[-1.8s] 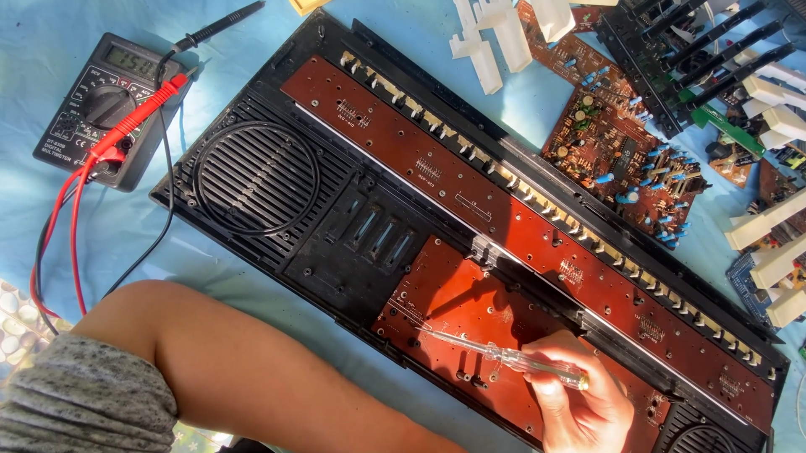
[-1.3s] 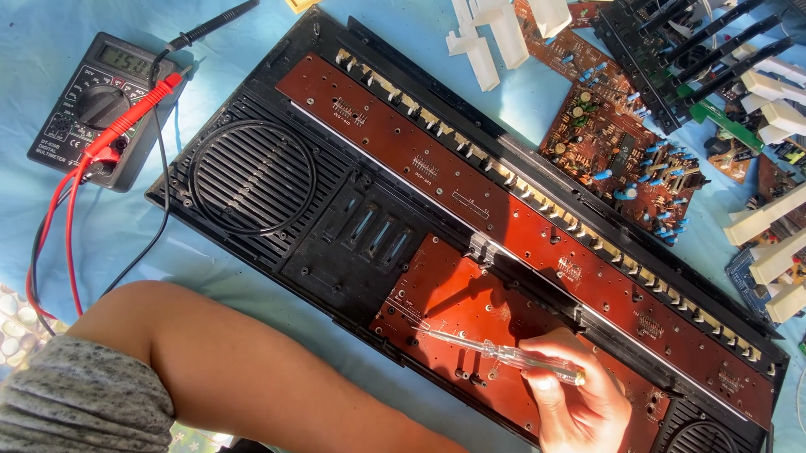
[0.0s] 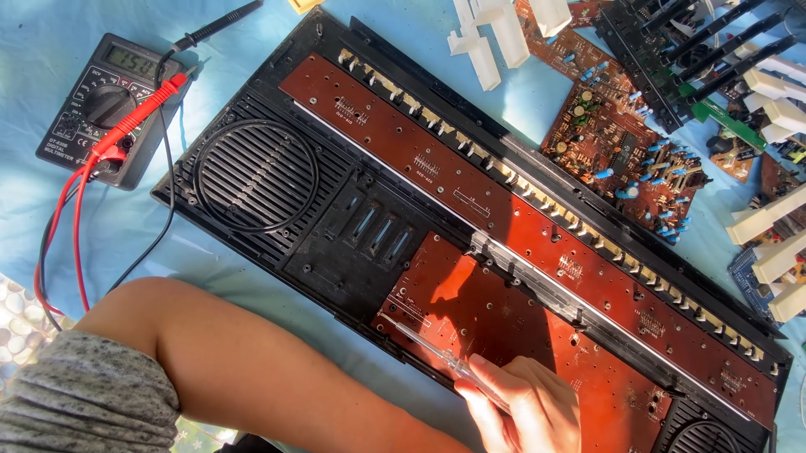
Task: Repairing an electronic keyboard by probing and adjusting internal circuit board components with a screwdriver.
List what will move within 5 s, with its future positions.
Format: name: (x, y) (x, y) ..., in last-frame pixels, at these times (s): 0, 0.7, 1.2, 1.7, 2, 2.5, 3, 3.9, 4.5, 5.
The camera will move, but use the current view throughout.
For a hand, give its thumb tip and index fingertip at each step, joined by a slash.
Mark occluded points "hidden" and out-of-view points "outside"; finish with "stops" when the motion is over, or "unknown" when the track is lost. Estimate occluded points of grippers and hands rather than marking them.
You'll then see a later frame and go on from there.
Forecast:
clear-handled tester screwdriver: (453, 364) (440, 361) (444, 383) (442, 370) (439, 375) (437, 375) (437, 374) (441, 367) stops
right hand: (461, 377)/(472, 358) (455, 384)/(456, 367) (475, 407)/(468, 389) (462, 394)/(460, 374) (461, 397)/(458, 377) (449, 395)/(456, 377) (452, 396)/(456, 377) (460, 394)/(452, 374) (444, 397)/(448, 380) (446, 392)/(447, 380)

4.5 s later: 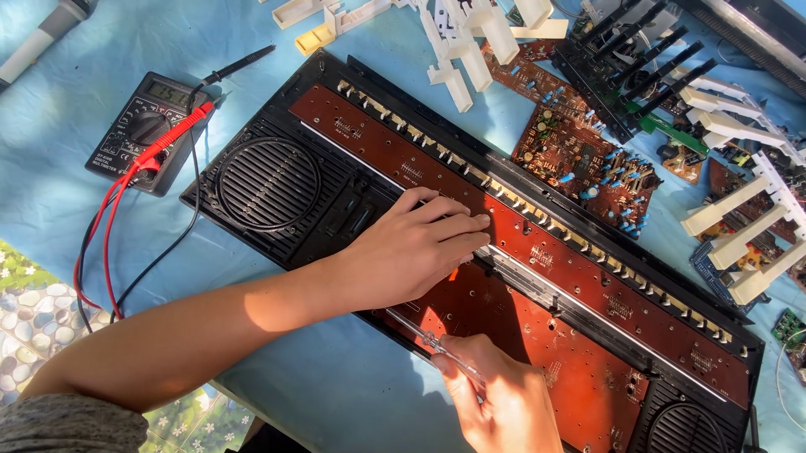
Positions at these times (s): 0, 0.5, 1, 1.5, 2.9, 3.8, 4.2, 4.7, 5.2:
right hand: (442, 362)/(445, 352) (444, 361)/(445, 354) (449, 363)/(448, 346) (445, 366)/(446, 345) (438, 358)/(426, 336) (442, 355)/(434, 341) stops

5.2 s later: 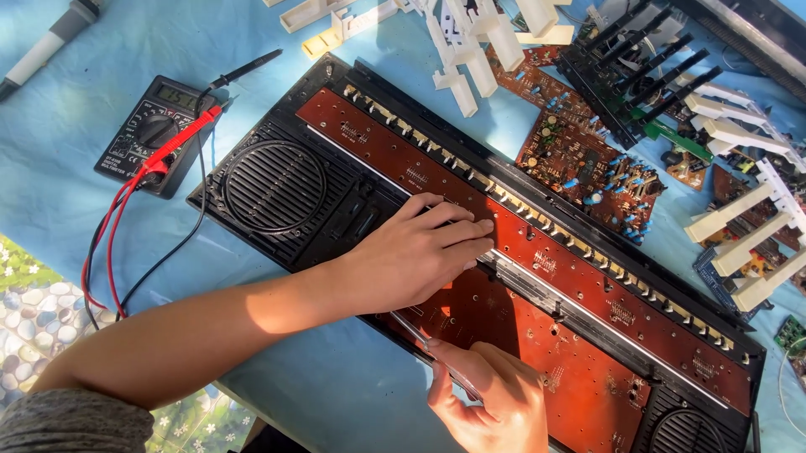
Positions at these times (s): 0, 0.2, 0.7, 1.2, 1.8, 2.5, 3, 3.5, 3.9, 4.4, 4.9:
clear-handled tester screwdriver: (433, 349) (434, 351) (433, 348) (430, 346) (432, 364) (438, 367) (420, 359) (438, 365) (436, 364) (431, 355) (425, 352)
left hand: (468, 268)/(488, 249) (469, 267)/(488, 247) (467, 269)/(487, 247) (468, 265)/(487, 247) (472, 269)/(497, 245) (470, 270)/(497, 249) (466, 270)/(498, 250) (467, 271)/(493, 248) (436, 328)/(478, 258) (357, 342)/(381, 269) (357, 341)/(412, 242)
right hand: (443, 356)/(438, 343) (445, 359)/(439, 348) (446, 355)/(437, 340) (447, 355)/(437, 342) (441, 369)/(429, 346) (443, 369)/(432, 355) (417, 371)/(417, 353) (442, 372)/(439, 363) (438, 372)/(436, 357) (430, 368)/(434, 348) (430, 369)/(432, 348)

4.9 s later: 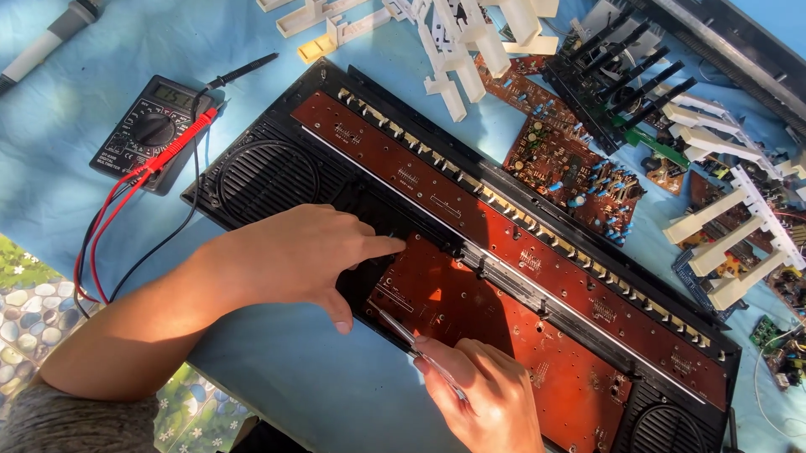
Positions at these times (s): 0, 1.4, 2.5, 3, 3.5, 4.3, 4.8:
clear-handled tester screwdriver: (417, 345) (425, 347) (439, 358) (451, 369) (456, 359) (430, 333) (440, 336)
left hand: (351, 334)/(405, 240) (339, 298)/(377, 230) (323, 288)/(363, 222) unknown
right hand: (421, 361)/(424, 340) (423, 365)/(417, 344) (445, 368)/(434, 350) (456, 387)/(440, 361) (470, 384)/(464, 350) (452, 355)/(444, 332) (455, 357)/(448, 335)

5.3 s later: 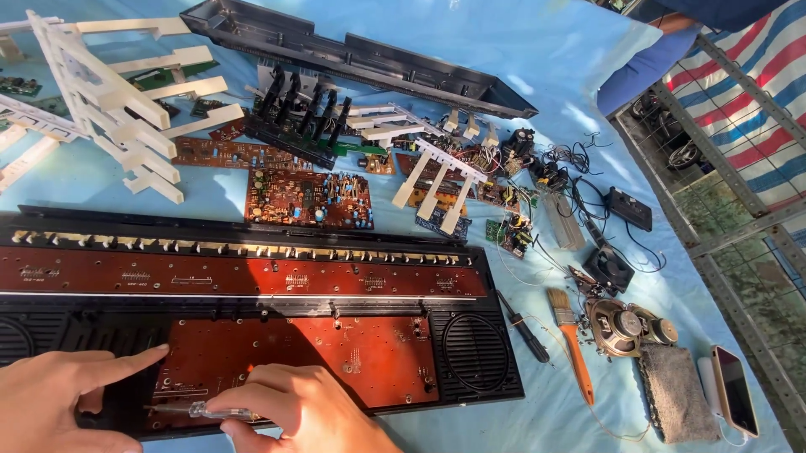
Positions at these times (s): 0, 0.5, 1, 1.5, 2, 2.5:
left hand: (150, 438)/(168, 337) (149, 442)/(169, 338) (146, 443)/(167, 340) (144, 451)/(166, 345) outside/(166, 350) outside/(161, 348)

